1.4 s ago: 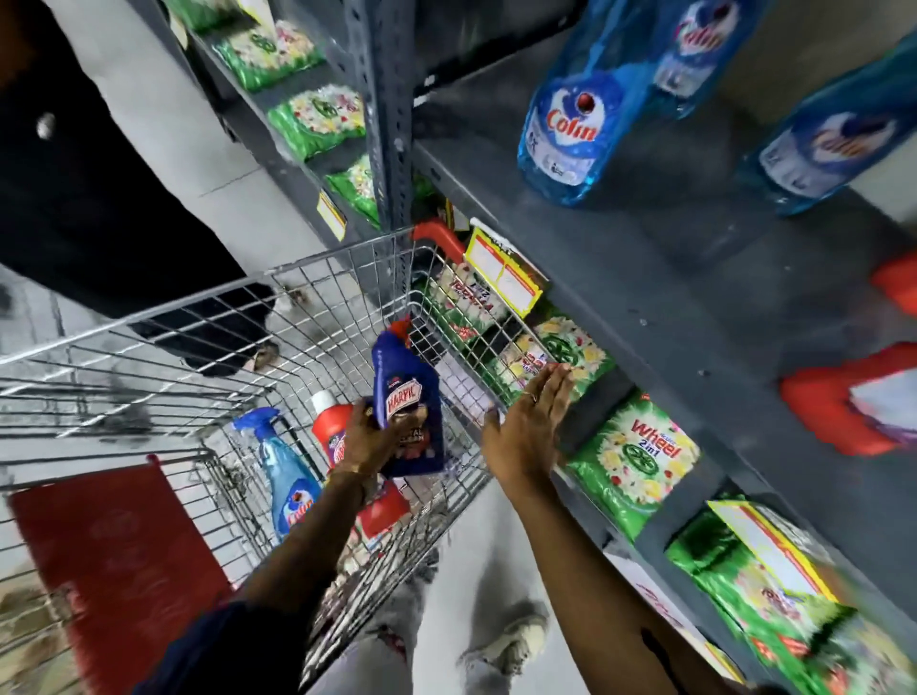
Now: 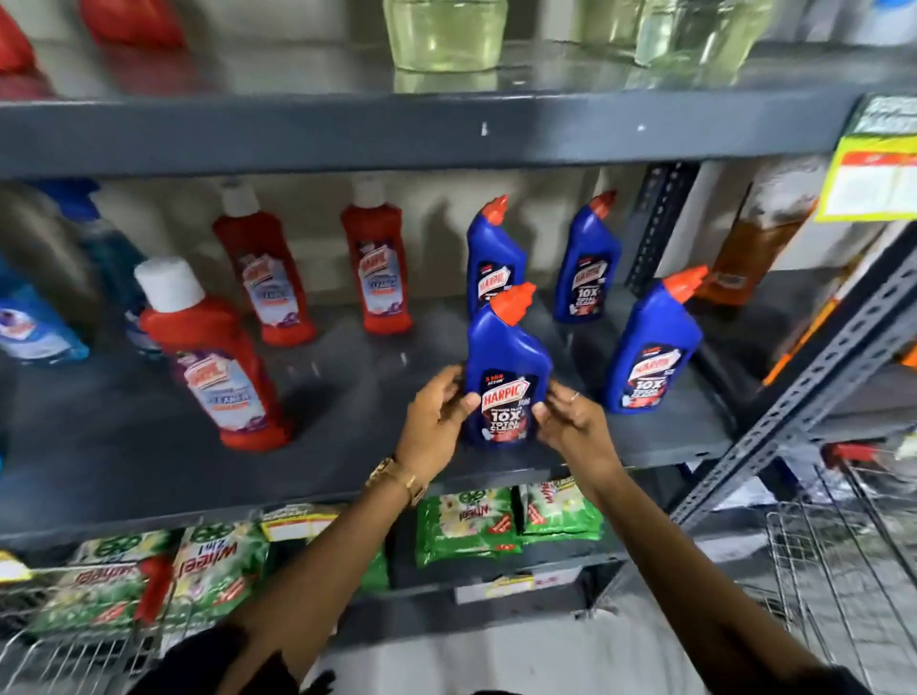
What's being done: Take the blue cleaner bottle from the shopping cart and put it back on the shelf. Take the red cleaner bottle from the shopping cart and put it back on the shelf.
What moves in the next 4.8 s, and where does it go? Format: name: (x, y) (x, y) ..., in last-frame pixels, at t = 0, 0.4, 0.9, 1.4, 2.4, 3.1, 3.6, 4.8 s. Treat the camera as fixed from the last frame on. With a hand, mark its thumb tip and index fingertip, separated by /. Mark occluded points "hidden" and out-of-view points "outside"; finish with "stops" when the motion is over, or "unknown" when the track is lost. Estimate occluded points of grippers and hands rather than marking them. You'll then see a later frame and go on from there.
dark blue Harpic cleaner bottle: (506, 375) (520, 350) (526, 356) stops
red Harpic cleaner bottle: outside outside outside outside outside outside (267, 580) (391, 355)
left hand: (478, 393)/(481, 369) (503, 355)/(498, 351) (361, 446)/(374, 434) outside outside outside (226, 594)/(250, 560) (343, 426)/(339, 402)
right hand: (531, 409)/(527, 384) (546, 383)/(551, 354) (430, 471)/(432, 446) outside outside outside (314, 585)/(293, 584) (405, 433)/(410, 412)

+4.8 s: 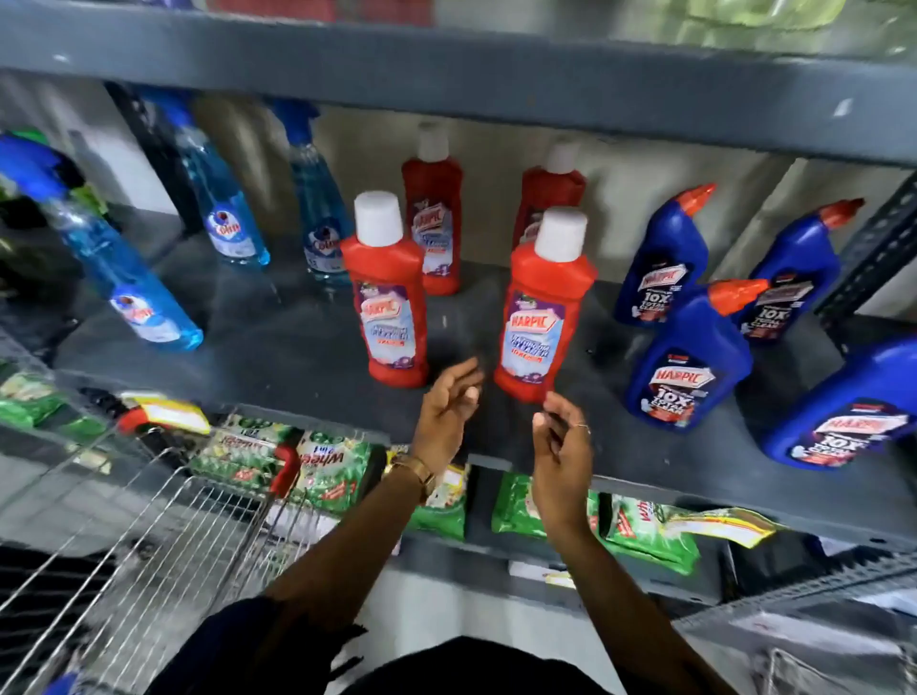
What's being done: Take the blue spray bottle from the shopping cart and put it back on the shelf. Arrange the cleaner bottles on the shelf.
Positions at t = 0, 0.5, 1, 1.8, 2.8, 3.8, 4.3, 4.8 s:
blue Colin spray bottle: outside outside outside (100, 689) (245, 506) (283, 274) (276, 282) (285, 291)
left hand: (477, 392)/(475, 366) (161, 549)/(168, 550) outside outside (195, 532)/(221, 505) (242, 295)/(245, 272) (318, 350)/(234, 306) (324, 357)/(247, 316)
right hand: (537, 416)/(544, 396) (205, 535)/(223, 554) (126, 615)/(162, 619) (139, 606)/(154, 618) (290, 523)/(268, 538) (305, 319)/(314, 308) (416, 383)/(472, 379) (471, 376)/(531, 362)

